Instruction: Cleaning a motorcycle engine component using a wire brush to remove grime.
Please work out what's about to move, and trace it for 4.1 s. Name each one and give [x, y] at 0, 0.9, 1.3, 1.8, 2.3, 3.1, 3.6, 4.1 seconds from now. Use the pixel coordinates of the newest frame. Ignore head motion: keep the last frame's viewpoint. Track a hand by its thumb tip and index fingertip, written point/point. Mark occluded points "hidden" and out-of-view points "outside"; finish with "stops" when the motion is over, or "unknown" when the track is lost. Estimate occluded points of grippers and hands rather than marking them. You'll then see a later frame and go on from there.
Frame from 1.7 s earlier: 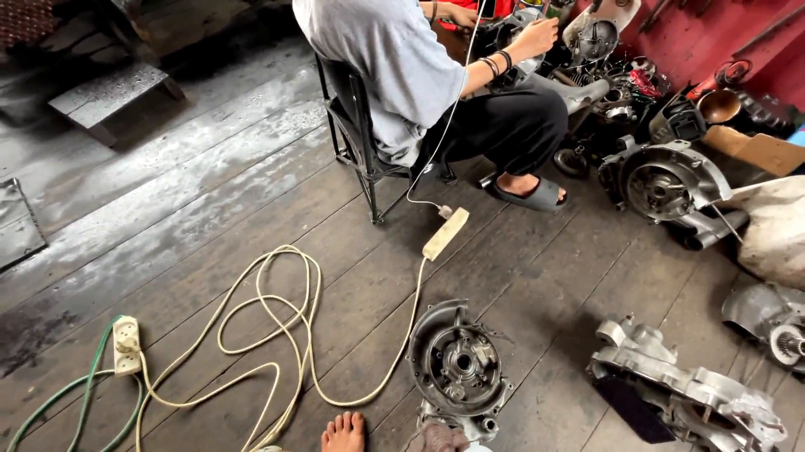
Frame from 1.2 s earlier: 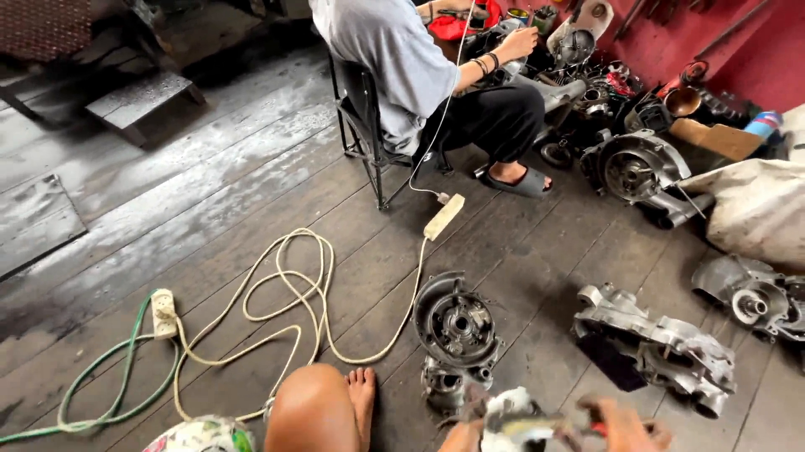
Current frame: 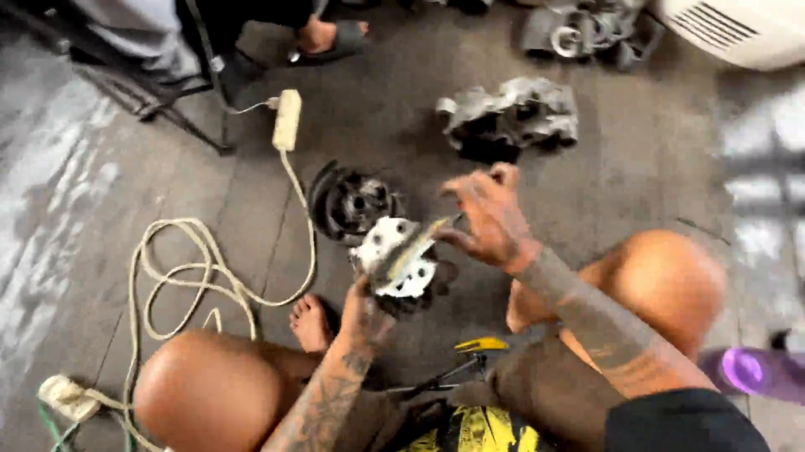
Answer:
wire brush with red handle: [425, 239] [426, 288] [433, 293] [436, 295] [461, 277] [483, 248] [495, 206] [484, 193]
round perforated metal engine part with rag: [396, 257] [392, 306] [400, 308] [397, 322] [410, 311] [438, 233] [428, 236] [427, 247]
left hand: [380, 259]/[396, 257] [384, 305]/[393, 323] [400, 302]/[413, 303] [382, 320]/[408, 321] [410, 323]/[417, 320] [433, 248]/[442, 231] [412, 246]/[438, 244] [410, 252]/[431, 226]
right hand: [433, 245]/[441, 192] [415, 306]/[426, 261] [421, 313]/[428, 273] [427, 312]/[428, 276] [453, 288]/[455, 244] [474, 245]/[475, 210] [500, 184]/[497, 167] [488, 163]/[494, 151]

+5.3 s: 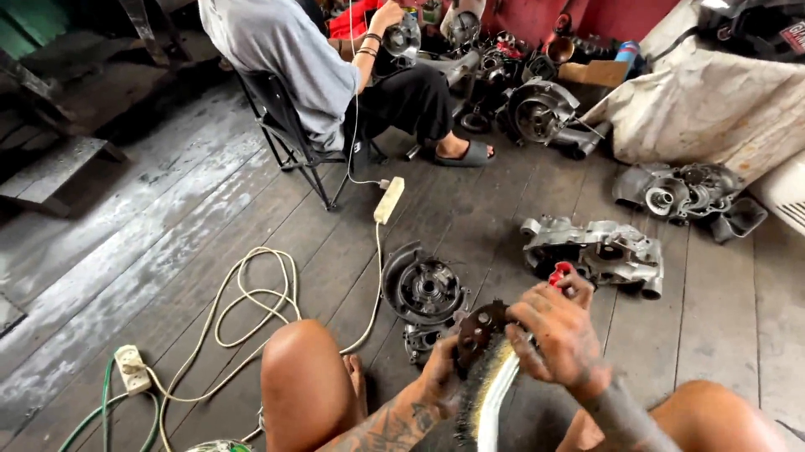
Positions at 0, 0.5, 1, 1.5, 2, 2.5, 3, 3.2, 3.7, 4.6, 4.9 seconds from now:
wire brush with red handle: [507, 358] [538, 340] [551, 323] [557, 314] [545, 328] [529, 343] [525, 351] [531, 344] [536, 330] [528, 319] [526, 275]
left hand: [482, 341]/[496, 348] [482, 339]/[496, 342] [487, 342]/[507, 337] [480, 344]/[500, 334] [484, 347]/[505, 337] [478, 350]/[486, 348] [491, 346]/[516, 351] [488, 353]/[508, 353] [484, 348]/[511, 353] [484, 335]/[499, 338] [476, 335]/[491, 339]
right hand: [509, 329]/[509, 326] [542, 306]/[541, 311] [559, 292]/[562, 297] [568, 284]/[568, 292] [554, 295]/[559, 298] [533, 310]/[538, 310] [522, 321]/[530, 317] [530, 315]/[538, 309] [536, 304]/[544, 307] [531, 283]/[539, 292] [549, 254]/[567, 231]

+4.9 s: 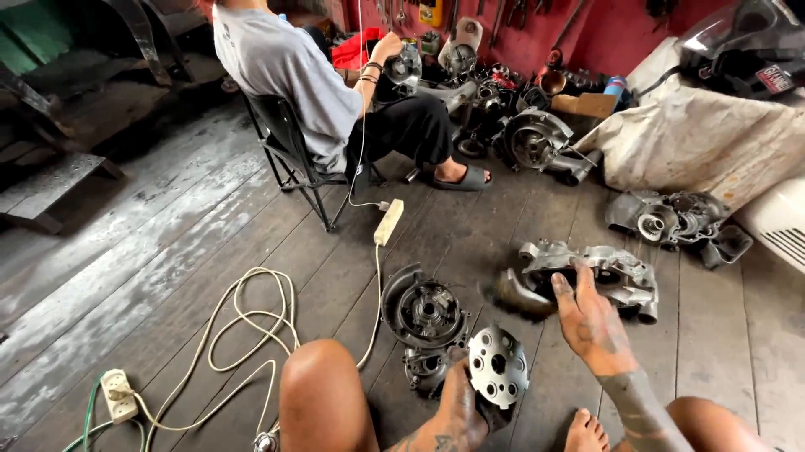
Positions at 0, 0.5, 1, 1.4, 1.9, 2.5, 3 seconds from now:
wire brush with red handle: [535, 301] [535, 258] [543, 251] [516, 293] [534, 300] stops
round perforated metal engine part with rag: [497, 365] [495, 366] [496, 364] [484, 351] [483, 353] [492, 357] [493, 359]
left hand: [484, 361]/[499, 365] [482, 357]/[499, 367] [479, 358]/[490, 367] [475, 348]/[495, 353] [468, 349]/[484, 353] [477, 353]/[495, 358] [478, 355]/[489, 364]
right hand: [558, 281]/[574, 258] [560, 295]/[592, 250] [575, 294]/[608, 236] [554, 310]/[569, 242] [573, 313]/[581, 247] [576, 310]/[575, 247] [572, 308]/[569, 248]

